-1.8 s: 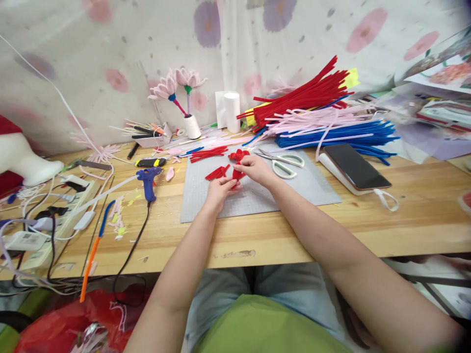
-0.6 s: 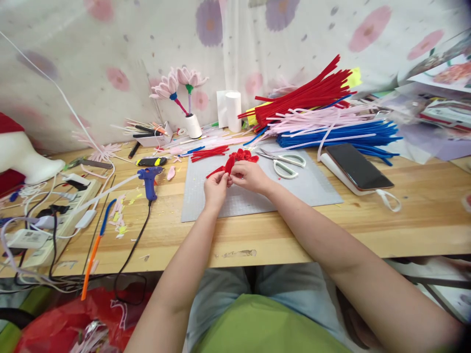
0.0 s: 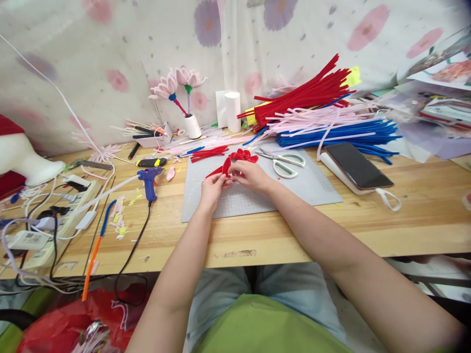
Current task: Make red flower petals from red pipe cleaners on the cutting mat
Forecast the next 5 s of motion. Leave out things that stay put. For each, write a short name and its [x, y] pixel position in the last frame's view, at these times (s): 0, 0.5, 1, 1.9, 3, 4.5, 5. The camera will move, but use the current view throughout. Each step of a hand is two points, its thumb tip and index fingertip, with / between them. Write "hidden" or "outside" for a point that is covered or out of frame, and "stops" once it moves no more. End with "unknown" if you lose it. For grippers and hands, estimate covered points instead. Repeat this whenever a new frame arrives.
left hand: [227, 174]/[229, 175] [238, 181]/[237, 177] [235, 180]/[236, 177] [231, 179]/[230, 178] [234, 178]/[233, 175] [228, 174]/[232, 176] [228, 179]/[233, 177]

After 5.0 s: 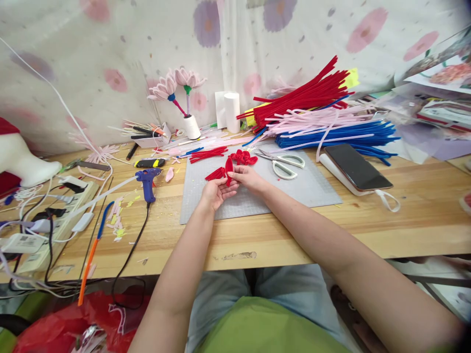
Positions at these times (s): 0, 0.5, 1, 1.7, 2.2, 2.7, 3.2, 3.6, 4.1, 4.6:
left hand: [227, 180]/[232, 178] [229, 177]/[232, 178] [232, 175]/[231, 173] [233, 178]/[236, 178] [234, 176]/[232, 174] [234, 176]/[234, 179] [235, 173]/[234, 176] [234, 179]/[232, 182] [236, 180]/[234, 184] [233, 178]/[232, 182]
right hand: [227, 175]/[228, 176] [229, 172]/[232, 175] [229, 171]/[238, 174] [232, 173]/[238, 174] [232, 168]/[240, 172] [229, 172]/[240, 175] [231, 171]/[240, 174] [231, 169]/[239, 172] [229, 171]/[230, 173] [231, 171]/[234, 173]

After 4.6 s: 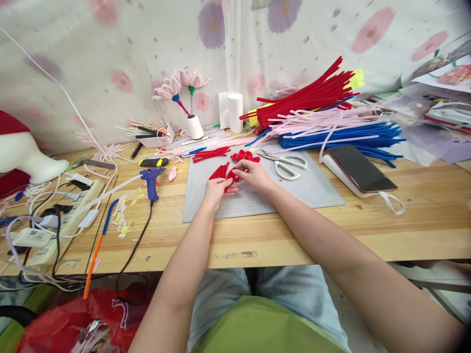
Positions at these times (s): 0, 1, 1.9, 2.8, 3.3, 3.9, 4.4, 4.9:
red pipe cleaner petal: [232, 176] [226, 173] [226, 176] [236, 175] [236, 174] [236, 170] stops
left hand: [235, 178]/[234, 181] [226, 169]/[223, 171] [227, 170]/[228, 177] [233, 177]/[229, 176] [236, 180]/[232, 185] [241, 179]/[237, 185] [240, 179]/[237, 183] [238, 178]/[235, 180]

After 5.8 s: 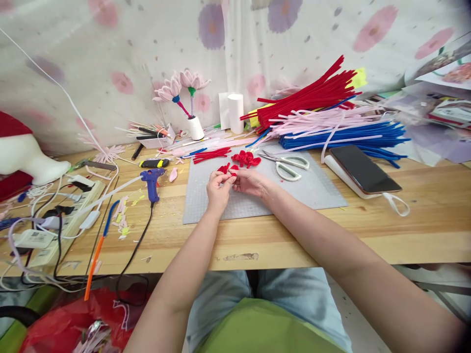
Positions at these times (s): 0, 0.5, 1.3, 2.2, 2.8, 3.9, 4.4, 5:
red pipe cleaner petal: [234, 170] [237, 174] [226, 173] [226, 178] [229, 180] [229, 176] stops
left hand: [234, 177]/[233, 178] [238, 177]/[236, 180] [226, 173]/[225, 173] [228, 179]/[227, 178] [229, 179]/[228, 177] [231, 179]/[228, 176] stops
right hand: [231, 171]/[233, 171] [232, 171]/[237, 169] [228, 179]/[232, 183] [231, 180]/[235, 183] [231, 178]/[233, 182] [233, 181]/[234, 180] stops

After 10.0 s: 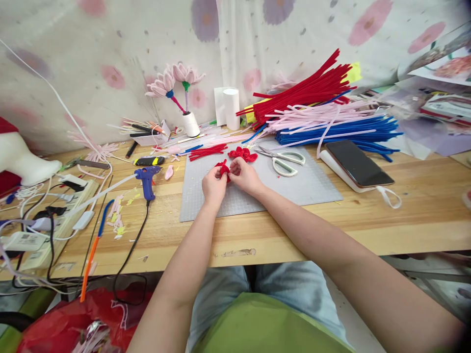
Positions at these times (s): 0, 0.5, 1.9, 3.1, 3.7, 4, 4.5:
left hand: [227, 173]/[227, 169] [222, 168]/[220, 167] [225, 172]/[225, 175] [221, 170]/[217, 178] [216, 166]/[216, 175] [222, 166]/[224, 175] [229, 170]/[227, 175]
right hand: [230, 175]/[231, 169] [226, 173]/[226, 171] [224, 181]/[226, 181] [236, 174]/[238, 177] [234, 179]/[233, 182] [232, 180]/[235, 182] [230, 185]/[230, 185]

